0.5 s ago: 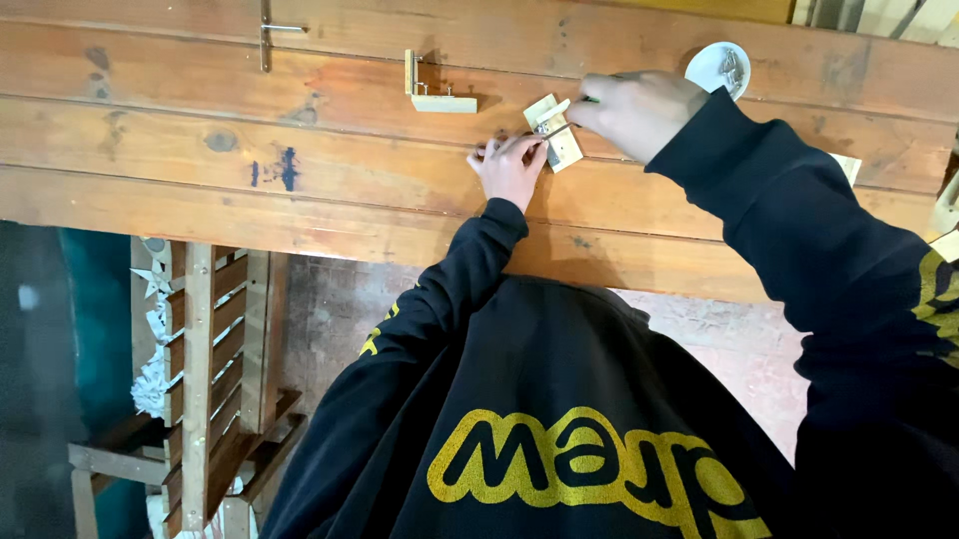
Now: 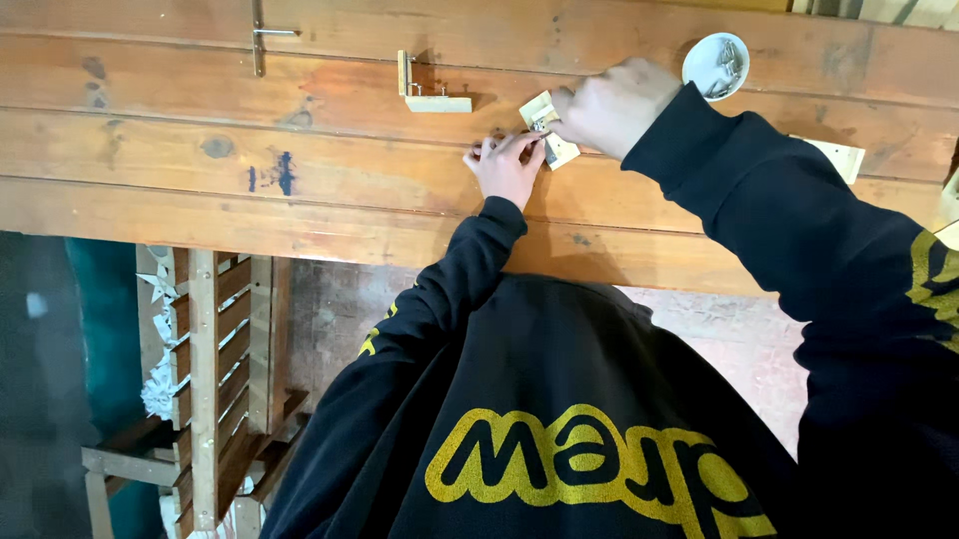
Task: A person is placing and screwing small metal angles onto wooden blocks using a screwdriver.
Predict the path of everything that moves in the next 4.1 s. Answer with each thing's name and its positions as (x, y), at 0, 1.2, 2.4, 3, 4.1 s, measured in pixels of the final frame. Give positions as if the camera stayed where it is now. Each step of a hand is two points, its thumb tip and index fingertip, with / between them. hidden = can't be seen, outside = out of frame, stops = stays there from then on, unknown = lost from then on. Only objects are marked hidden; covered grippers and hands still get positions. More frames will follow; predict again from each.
right hand: (558, 126)/(576, 96) (588, 134)/(587, 122) (568, 116)/(579, 77) (571, 125)/(579, 101) (580, 122)/(563, 75)

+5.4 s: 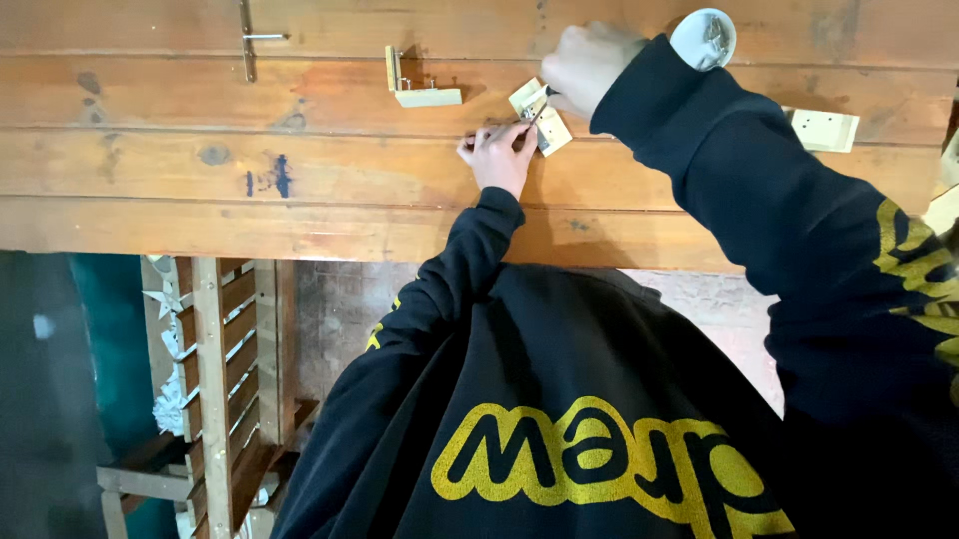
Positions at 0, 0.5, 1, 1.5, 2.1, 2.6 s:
wooden block assembly with metal angle: (539, 117) (540, 117) (538, 116) (528, 124) (540, 120) (436, 9)
black-handled screwdriver: (547, 99) (547, 105) (546, 101) (653, 146) (620, 100) hidden
left hand: (531, 126)/(530, 132) (529, 125)/(527, 130) (530, 125)/(527, 129) (521, 130)/(521, 122) (531, 138)/(523, 125) (428, 53)/(421, 22)
right hand: (548, 100)/(574, 82) (583, 90)/(585, 96) (553, 99)/(573, 89) (659, 173)/(674, 170) (565, 133)/(571, 108) (466, 6)/(463, 8)

